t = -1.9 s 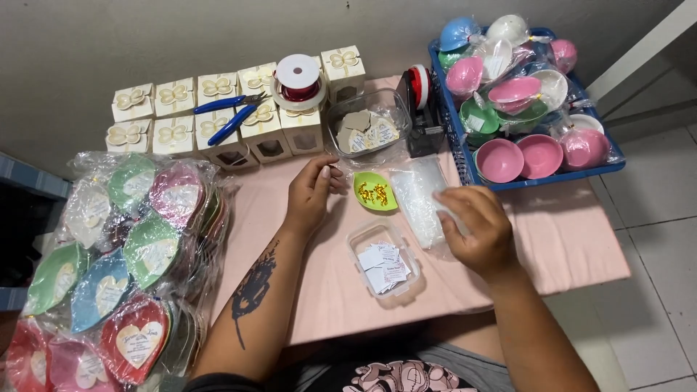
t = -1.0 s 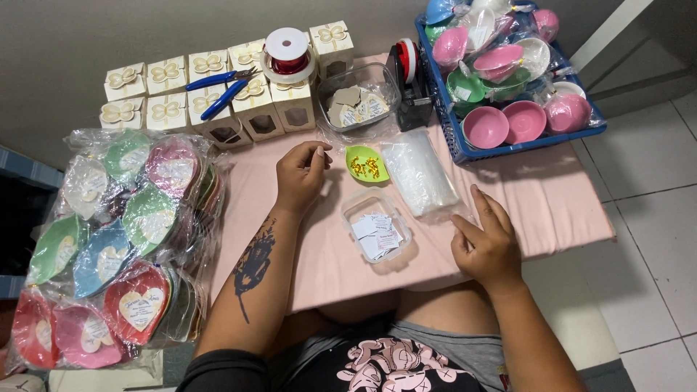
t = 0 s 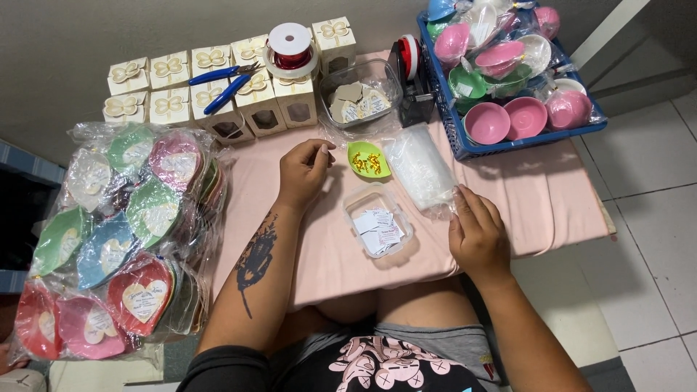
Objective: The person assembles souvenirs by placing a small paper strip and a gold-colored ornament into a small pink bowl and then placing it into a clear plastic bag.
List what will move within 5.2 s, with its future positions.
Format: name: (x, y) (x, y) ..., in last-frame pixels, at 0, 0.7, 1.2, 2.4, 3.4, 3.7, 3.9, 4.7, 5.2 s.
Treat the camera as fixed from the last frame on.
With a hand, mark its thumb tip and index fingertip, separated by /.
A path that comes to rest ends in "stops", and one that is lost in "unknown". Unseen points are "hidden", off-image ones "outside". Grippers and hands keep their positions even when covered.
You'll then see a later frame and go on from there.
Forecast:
clear plastic bag: hidden hidden hidden hidden hidden hidden hidden (437, 203) (466, 237)
right hand: (454, 213)/(453, 191) (446, 196)/(446, 170) (456, 188)/(445, 177) (461, 209)/(458, 204) (448, 200)/(456, 204) (444, 203)/(460, 212) (442, 208)/(450, 202) (469, 220)/(449, 215) (500, 251)/(465, 222)

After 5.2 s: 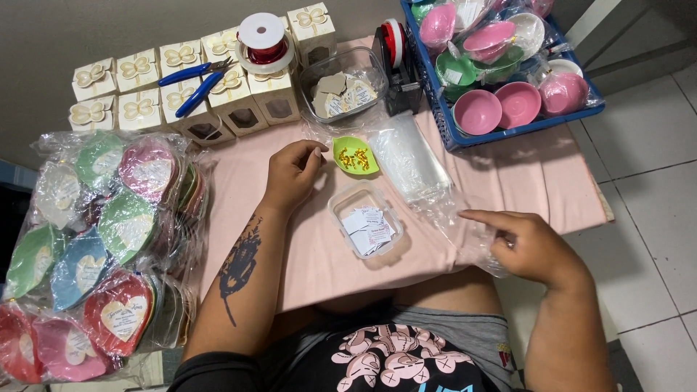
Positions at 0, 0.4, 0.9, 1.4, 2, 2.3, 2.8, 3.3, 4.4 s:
clear plastic bag: (463, 232) (405, 169) (339, 113) (343, 124) (342, 129) (343, 132) (329, 126) (306, 130) (317, 139)
left hand: (318, 152)/(326, 150) (314, 167)/(333, 148) (307, 136)/(308, 133) (329, 139)/(334, 144) (328, 141)/(332, 146) (328, 144)/(332, 146) (302, 134)/(307, 124) (295, 132)/(307, 104) (304, 130)/(321, 122)
right hand: (499, 246)/(462, 217) (434, 179)/(409, 145) (355, 123)/(363, 70) (358, 117)/(367, 112) (358, 121)/(362, 114) (361, 117)/(361, 117) (360, 119)/(347, 116) (334, 176)/(342, 165) (508, 80)/(512, 73)

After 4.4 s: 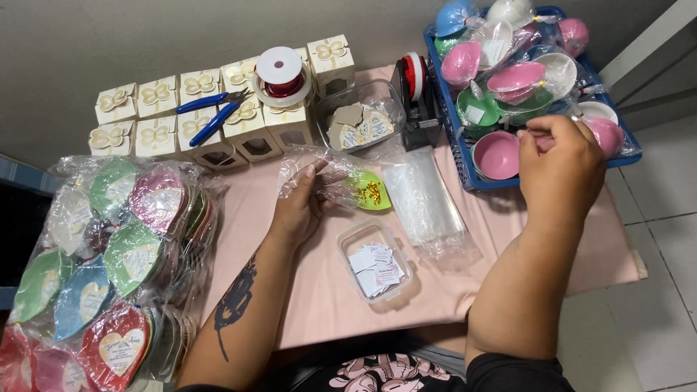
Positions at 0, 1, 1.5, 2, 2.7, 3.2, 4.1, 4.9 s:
clear plastic bag: (325, 177) (327, 179) (328, 174) (334, 174) (350, 181) (353, 180) (349, 181) (322, 161)
small pink bowl: (498, 156) (497, 153) (405, 172) (365, 178) (366, 179) (341, 185) (335, 185) (301, 171)
left hand: (311, 171)/(330, 159) (319, 173)/(339, 164) (311, 170)/(329, 160) (343, 179)/(345, 157) (281, 196)/(344, 159) (340, 186)/(340, 165) (332, 180)/(334, 161) (275, 165)/(303, 160)
right hand: (526, 134)/(531, 128) (522, 142)/(520, 142) (432, 159)/(432, 157) (395, 162)/(392, 160) (388, 157)/(385, 154) (367, 180)/(372, 164) (378, 169)/(379, 167) (382, 178)/(372, 173)

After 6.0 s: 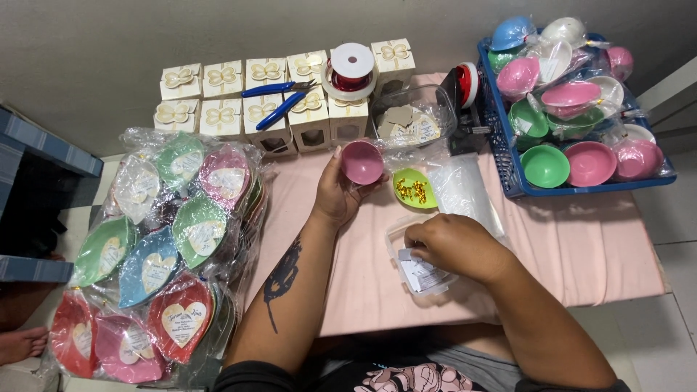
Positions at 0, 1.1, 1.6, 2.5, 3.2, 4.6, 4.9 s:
clear plastic bag: (379, 156) (391, 158) (389, 159) (395, 168) stops
small pink bowl: (362, 162) (368, 165) (365, 165) (384, 174) (386, 172) (388, 173) (382, 175)
small white paper label: hidden (435, 134) (418, 148) (398, 162) (388, 179) stops
left hand: (334, 151)/(360, 149) (362, 157)/(362, 147) (362, 157)/(360, 146) (387, 170)/(385, 155) (370, 162)/(383, 166) (400, 196)/(388, 148) (394, 188)/(389, 152)
right hand: (420, 255)/(416, 249) (434, 141)/(438, 135) (428, 148)/(432, 141) (414, 162)/(412, 151) (419, 156)/(417, 150) (417, 160)/(412, 157) (428, 152)/(415, 150)

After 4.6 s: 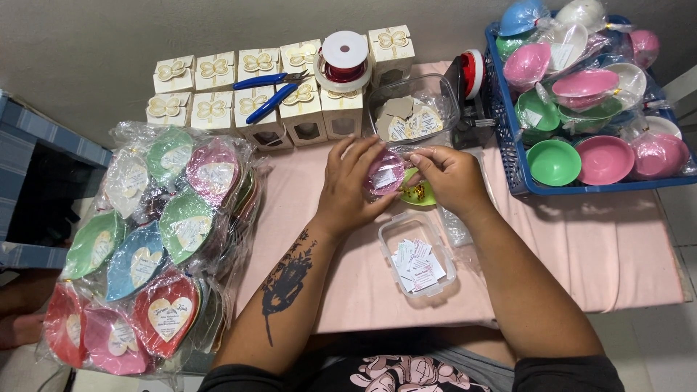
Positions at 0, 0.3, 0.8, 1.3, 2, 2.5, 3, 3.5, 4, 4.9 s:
clear plastic bag: (394, 169) (395, 164) (355, 146) (362, 148) (379, 164) (387, 171) (381, 177) (379, 174) (381, 178) (372, 172)
small pink bowl: (384, 172) (379, 174) (349, 157) (357, 160) (372, 173) (380, 181) (372, 182) (369, 181) (375, 185) (365, 180)
left hand: (397, 196)/(384, 146) (391, 187)/(386, 150) (331, 152)/(345, 129) (339, 154)/(357, 135) (363, 170)/(377, 144) (382, 184)/(390, 156) (388, 192)/(388, 163) (382, 187)/(381, 162) (386, 191)/(390, 164) (381, 180)/(384, 163)
right hand: (416, 158)/(411, 155) (426, 151)/(414, 148) (387, 193)/(368, 175) (384, 200)/(368, 163) (388, 195)/(383, 165) (390, 178)/(390, 172) (393, 177)/(389, 167) (389, 175)/(394, 154) (392, 171)/(393, 165) (395, 178)/(384, 153)

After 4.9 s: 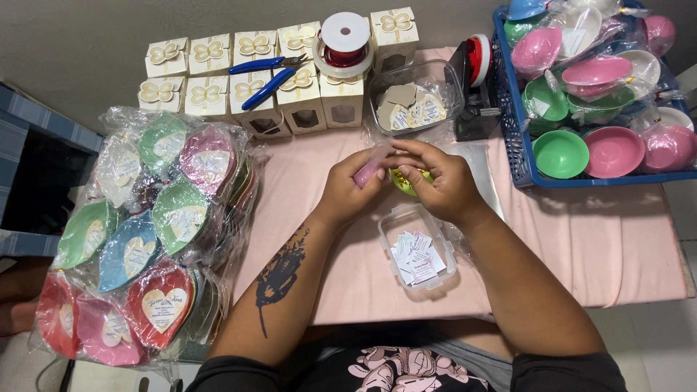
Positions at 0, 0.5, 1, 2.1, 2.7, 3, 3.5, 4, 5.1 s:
clear plastic bag: (376, 163) (381, 172) (375, 185) (380, 175) (379, 175) (380, 175) (384, 176) (385, 177) (381, 159)
small pink bowl: (368, 172) (371, 179) (370, 187) (372, 179) (373, 177) (374, 178) (379, 179) (380, 179) (376, 159)
left hand: (385, 172)/(389, 154) (387, 184)/(395, 171) (385, 192)/(393, 188) (387, 178)/(388, 163) (387, 178)/(387, 159) (390, 179)/(390, 159) (395, 179)/(395, 158) (395, 179)/(394, 159) (375, 161)/(372, 135)
right hand: (400, 170)/(389, 144) (393, 176)/(394, 150) (390, 178)/(384, 186) (398, 169)/(394, 176) (391, 171)/(389, 168) (394, 170)/(393, 165) (400, 165)/(395, 162) (399, 165)/(396, 164) (404, 159)/(403, 153)

